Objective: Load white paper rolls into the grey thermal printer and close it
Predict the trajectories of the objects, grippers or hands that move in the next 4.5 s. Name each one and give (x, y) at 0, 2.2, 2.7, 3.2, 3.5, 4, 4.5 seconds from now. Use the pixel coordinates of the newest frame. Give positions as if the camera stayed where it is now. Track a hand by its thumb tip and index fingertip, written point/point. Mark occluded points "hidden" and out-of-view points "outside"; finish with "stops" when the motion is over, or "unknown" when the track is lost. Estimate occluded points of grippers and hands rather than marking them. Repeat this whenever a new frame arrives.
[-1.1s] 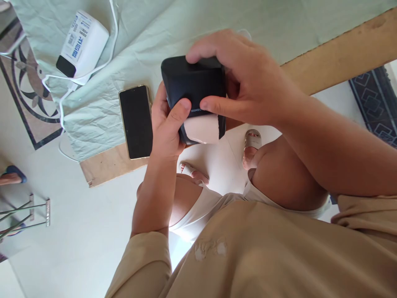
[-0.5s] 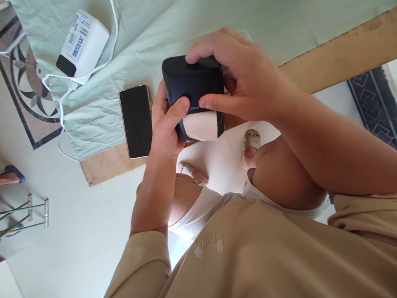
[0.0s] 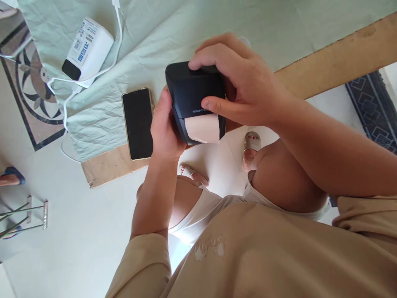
grey thermal printer: (196, 99) hidden hidden (193, 89) (194, 88) (190, 88) (186, 87)
white paper roll with wide black core: (202, 128) hidden (270, 26) (271, 28) stops
white paper roll with narrow core: hidden (230, 63) (230, 63) (230, 63) (228, 63) (223, 70) (217, 79)
right hand: (205, 101)/(189, 73) outside/(253, 7) (280, 28)/(269, 17) (239, 77)/(224, 46) (228, 75)/(217, 54) unknown

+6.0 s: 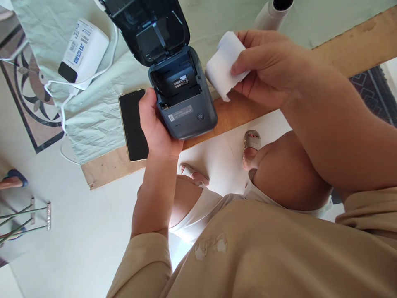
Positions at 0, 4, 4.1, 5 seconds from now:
grey thermal printer: (179, 84) (193, 86) (193, 86) (192, 94)
white paper roll with narrow core: (226, 64) (201, 104) (201, 104) (204, 124)
left hand: (150, 83)/(172, 91) (201, 115)/(172, 68) (203, 115)/(173, 68) (188, 103)/(174, 75)

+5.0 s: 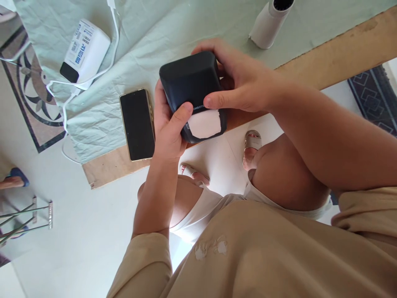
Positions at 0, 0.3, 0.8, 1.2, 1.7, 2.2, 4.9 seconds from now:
grey thermal printer: (192, 94) (193, 88) (186, 89) (193, 82) (204, 84) (189, 86) hidden
white paper roll with wide black core: (271, 23) (271, 23) (271, 23) (271, 23) (271, 23) hidden (197, 81)
white paper roll with narrow core: (205, 123) (205, 121) (195, 122) (198, 98) (207, 101) (236, 33) hidden
left hand: (189, 103)/(174, 74) (160, 88)/(167, 57) (164, 87)/(173, 91) (159, 81)/(186, 77) (177, 89)/(199, 84) (155, 80)/(182, 79) unknown
right hand: (203, 108)/(190, 63) (206, 102)/(190, 49) (203, 107)/(184, 40) (215, 47)/(211, 34) (211, 98)/(205, 83) (249, 29)/(237, 24) (207, 80)/(181, 70)

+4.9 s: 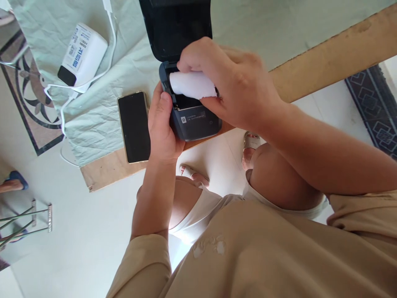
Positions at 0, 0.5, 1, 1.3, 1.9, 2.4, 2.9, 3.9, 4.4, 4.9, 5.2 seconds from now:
grey thermal printer: hidden (189, 91) (189, 87) (189, 84) (187, 97) (187, 97) (188, 98) (192, 84) (184, 89) (179, 86) (179, 85)
white paper roll with wide black core: (192, 84) (192, 88) (189, 103) (195, 106) (200, 123) (201, 123) (199, 122) (199, 105) (230, 59) (261, 11) (253, 22)
right hand: (202, 83)/(176, 73) (209, 80)/(196, 89) (196, 116)/(200, 117) (215, 45)/outside (205, 95)/(192, 90) (204, 98)/(186, 86) (202, 97)/(190, 87) (206, 90)/(194, 73) unknown

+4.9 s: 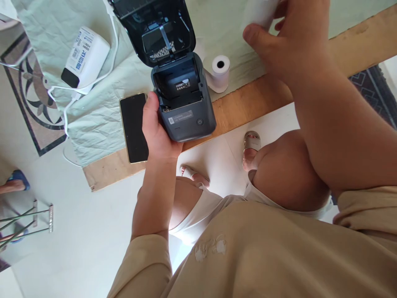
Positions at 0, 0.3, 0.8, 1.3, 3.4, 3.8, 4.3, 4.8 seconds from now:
grey thermal printer: (180, 87) (179, 86) (179, 87) (189, 88) (190, 97) (190, 95) (190, 91) (190, 86)
white paper roll with wide black core: (259, 14) (252, 25) stops
white paper roll with narrow core: (219, 73) (219, 73) (217, 70) (236, 30) (187, 78) (190, 68) (192, 102) (197, 109)
left hand: (139, 85)/(174, 75) (142, 86)/(175, 79) (142, 91)/(173, 89) (156, 91)/(175, 80) (158, 92)/(179, 92) (158, 91)/(179, 87) unknown
right hand: (250, 38)/(255, 2) (254, 45)/outside (219, 87)/(200, 58) (236, 47)/(236, 1) (205, 83)/(195, 86) (212, 73)/(197, 81) (204, 100)/(198, 106) unknown

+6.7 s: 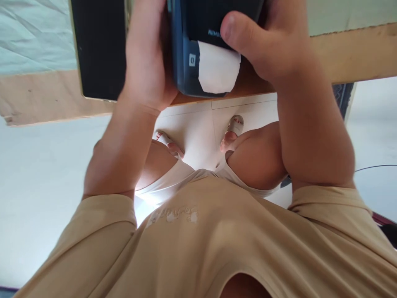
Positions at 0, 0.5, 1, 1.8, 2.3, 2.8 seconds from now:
grey thermal printer: (211, 41) (203, 44) (204, 27) outside outside outside
white paper roll with narrow core: (218, 69) (215, 60) (211, 57) (210, 62) (209, 65) (203, 64)
right hand: (225, 20)/outside outside outside (220, 9)/outside outside (216, 49)/outside

